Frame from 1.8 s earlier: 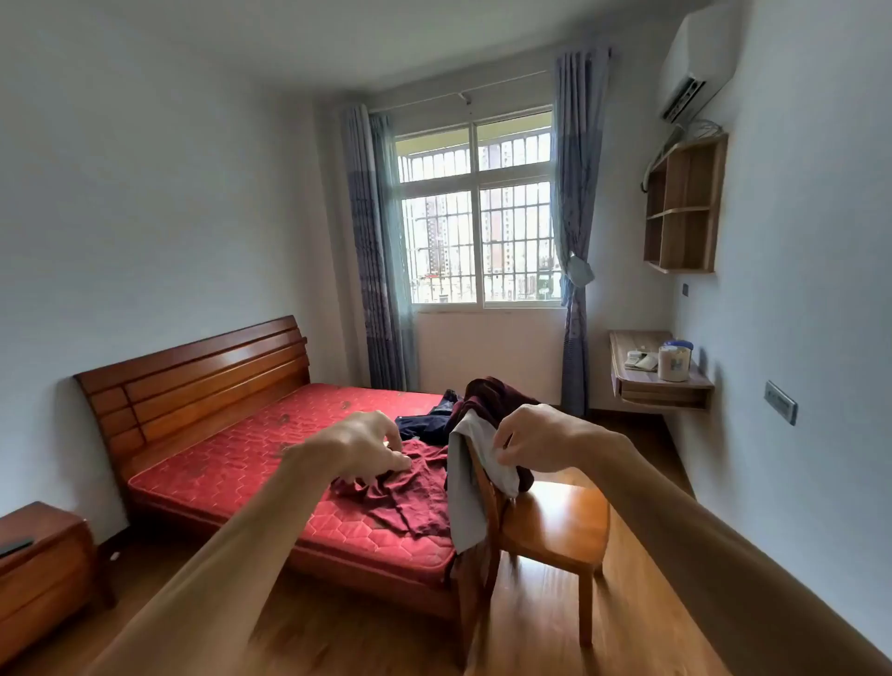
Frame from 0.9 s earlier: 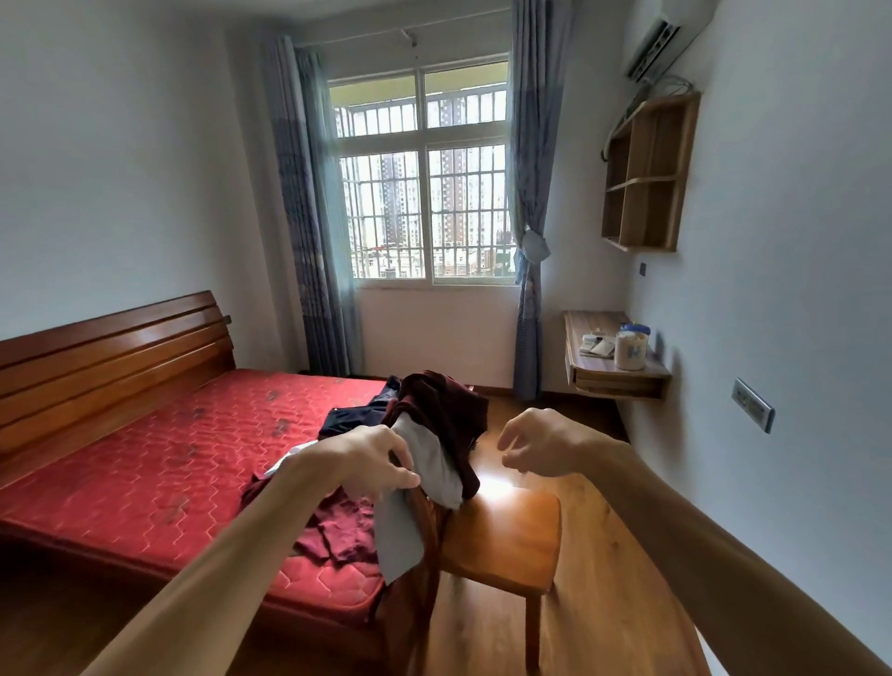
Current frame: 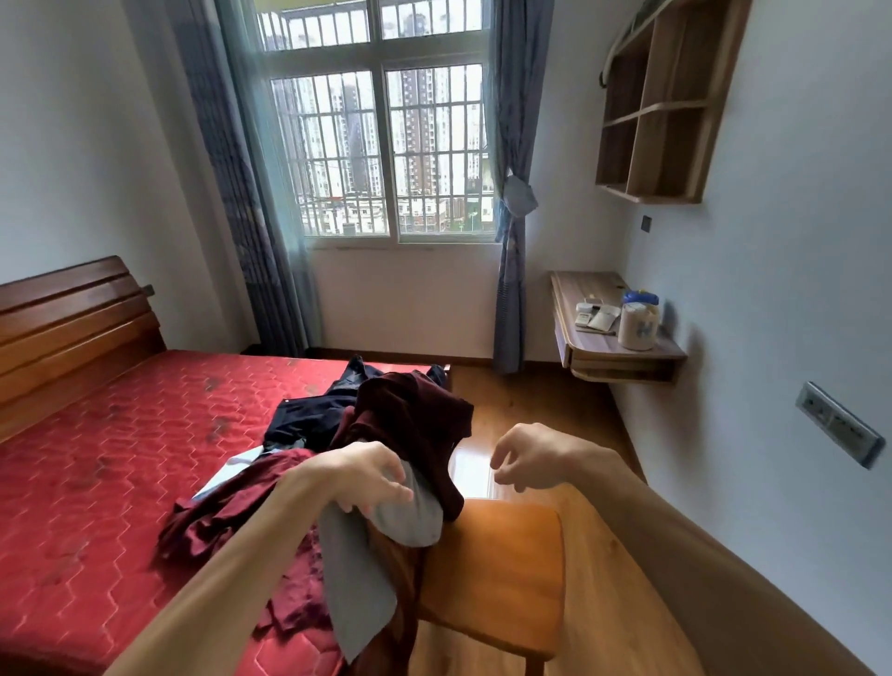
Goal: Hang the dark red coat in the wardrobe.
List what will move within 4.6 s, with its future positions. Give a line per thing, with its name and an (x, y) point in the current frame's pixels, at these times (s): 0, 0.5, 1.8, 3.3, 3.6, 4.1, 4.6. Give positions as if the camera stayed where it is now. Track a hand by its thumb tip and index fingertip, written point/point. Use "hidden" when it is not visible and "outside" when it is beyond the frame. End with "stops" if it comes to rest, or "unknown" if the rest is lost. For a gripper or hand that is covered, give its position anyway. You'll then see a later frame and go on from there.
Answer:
dark red coat: (411, 422) (411, 422) (408, 424) (332, 356) (252, 350) (31, 388) outside
left hand: (411, 491)/(407, 482) (443, 419)/(434, 417) (397, 388)/(397, 382) (286, 295)/(287, 280) (186, 280)/(207, 248) outside outside
right hand: (495, 473)/(492, 466) (505, 407)/(499, 407) (445, 393)/(445, 377) (300, 283)/(288, 281) (281, 280)/(272, 278) (127, 380)/(103, 325) outside

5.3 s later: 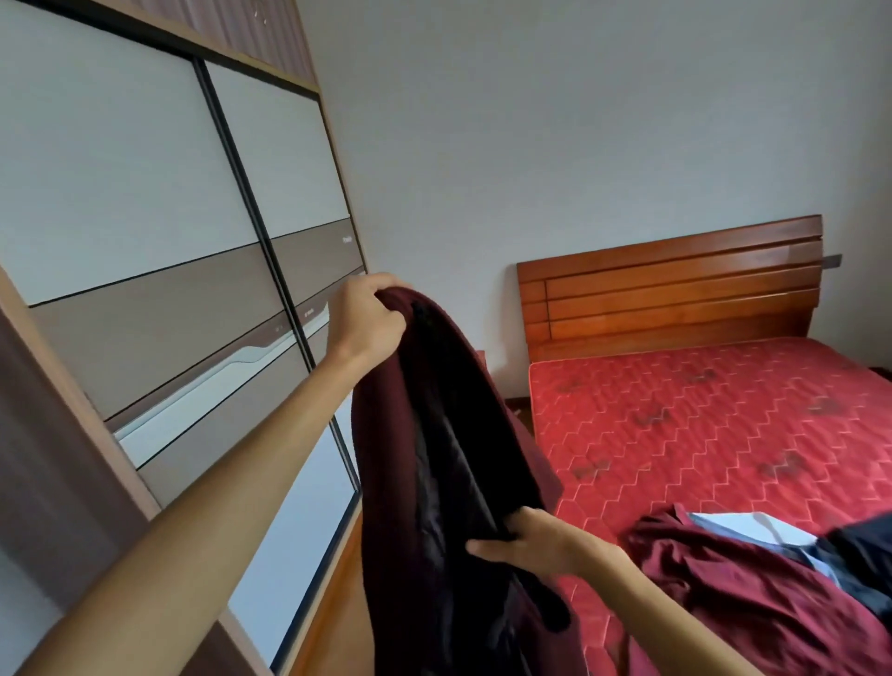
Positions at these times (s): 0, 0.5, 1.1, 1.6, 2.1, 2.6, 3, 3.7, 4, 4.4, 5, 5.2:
dark red coat: (453, 488) (468, 471) (447, 484) (379, 460) (318, 424) (241, 430) (255, 417) (201, 362) (160, 370) (127, 375) (148, 372) (156, 373)
sliding wardrobe door: (174, 334) (174, 334) (174, 334) (174, 334) (174, 334) (174, 334) (174, 334) (174, 334) (174, 334) (95, 250) (83, 253) (101, 256)
left hand: (379, 319)/(414, 294) (405, 308)/(438, 282) (316, 373)/(317, 325) (301, 349)/(304, 340) (284, 288)/(281, 282) (106, 320)/(111, 313) (143, 356)/(113, 375) (160, 292)/(181, 316) (127, 324)/(125, 338) (96, 358)/(92, 360) (123, 354)/(127, 359) (136, 347)/(140, 354)
right hand: (467, 554)/(473, 534) (516, 545)/(509, 548) (610, 393)/(613, 371) (486, 382)/(490, 377) (382, 495)/(425, 433) (343, 385)/(359, 359) (331, 337)/(338, 347) (169, 303)/(172, 306) (134, 314)/(130, 299) (20, 321)/(44, 295) (50, 313)/(73, 296) (73, 305)/(94, 292)

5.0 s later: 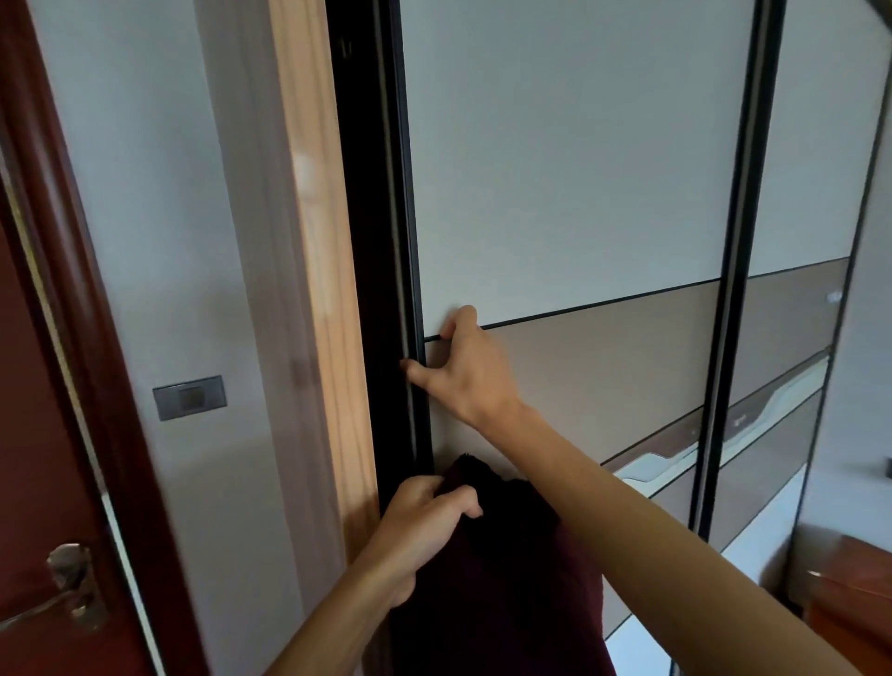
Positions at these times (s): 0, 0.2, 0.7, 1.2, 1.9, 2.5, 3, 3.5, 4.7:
dark red coat: (509, 585) (520, 579) (603, 519) (650, 447) (612, 386) (483, 327) (412, 315) (415, 322) (562, 447)
sliding wardrobe door: (578, 314) (599, 317) (650, 296) (694, 272) (752, 319) stops
pink wire hanger: hidden (365, 105) (365, 105) (365, 105) (365, 105) (365, 105) (446, 85) (500, 89) (569, 308)
left hand: (478, 508)/(481, 514) (505, 491)/(504, 497) (581, 437)/(578, 444) (635, 404)/(634, 406) (590, 348)/(589, 353) (468, 248)/(456, 256) (409, 207)/(395, 211) (406, 213)/(379, 220) (559, 340)/(579, 357)
right hand: (404, 362)/(448, 337) (442, 352)/(479, 335) (552, 328)/(607, 296) (640, 304)/(711, 279) (626, 281)/(631, 255) (457, 129)/(435, 151) outside/(304, 17) outside/(383, 29) (600, 326)/(573, 321)

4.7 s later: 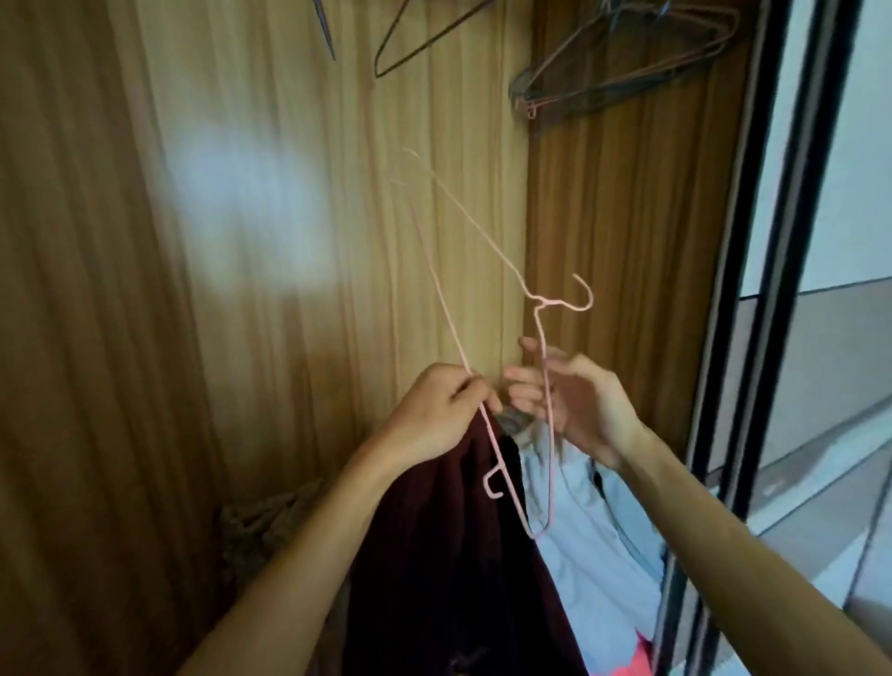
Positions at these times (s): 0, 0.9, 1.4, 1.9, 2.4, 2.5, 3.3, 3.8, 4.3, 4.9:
dark red coat: (453, 557) outside outside outside outside outside outside outside outside outside
pink wire hanger: (495, 334) outside outside outside outside outside outside outside outside outside
left hand: (481, 381)/(501, 413) outside outside outside outside outside outside outside outside/(781, 641) outside/(829, 665)
right hand: (541, 365)/(512, 350) outside outside outside outside outside outside outside outside outside

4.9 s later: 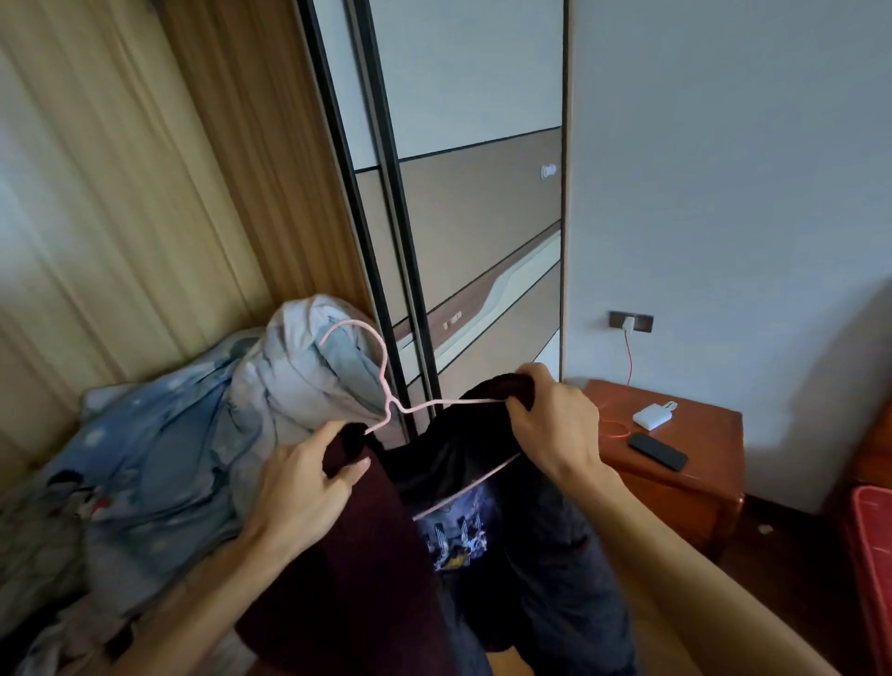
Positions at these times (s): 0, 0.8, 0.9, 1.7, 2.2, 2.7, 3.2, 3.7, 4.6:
dark red coat: (439, 544) (411, 540) (403, 550) (293, 483) (9, 344) outside outside outside outside
pink wire hanger: (411, 432) (303, 381) (296, 380) (237, 365) (28, 191) outside outside hidden hidden
left hand: (369, 461)/(363, 417) (328, 401)/(343, 404) (319, 394)/(334, 402) (221, 319)/(234, 332) (43, 167)/(0, 154) outside outside unknown
right hand: (514, 394)/(517, 369) (322, 473)/(314, 380) (323, 487)/(312, 394) (355, 424)/(386, 425) (82, 248)/(90, 268) outside outside unknown

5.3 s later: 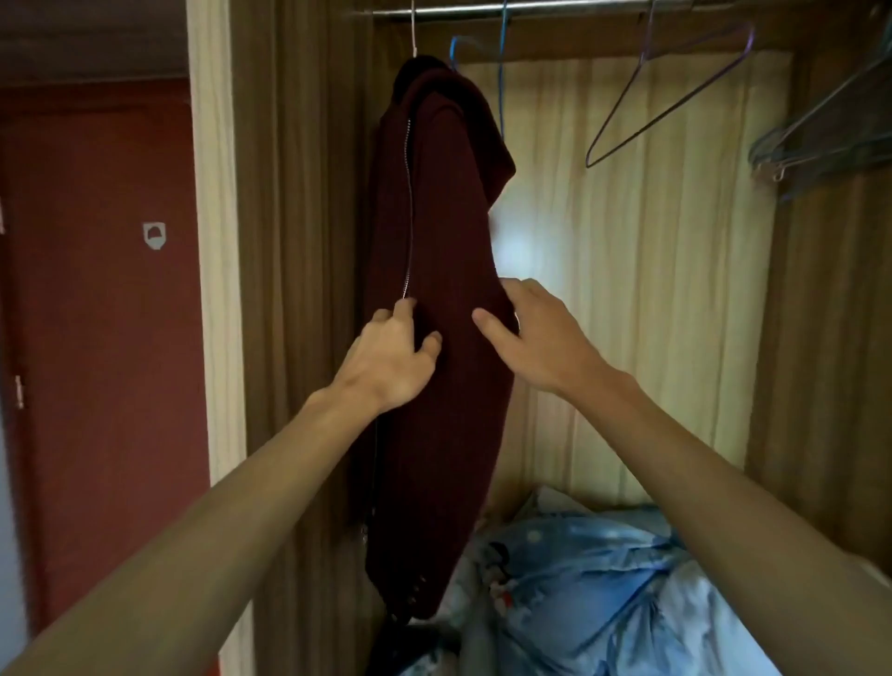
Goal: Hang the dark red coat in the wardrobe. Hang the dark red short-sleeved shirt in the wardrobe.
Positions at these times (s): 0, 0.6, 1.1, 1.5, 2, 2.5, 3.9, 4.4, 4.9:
left hand: (439, 329)/(412, 294) outside/(212, 626) unknown
right hand: (477, 308)/(484, 289) (376, 611)/(359, 561) outside unknown

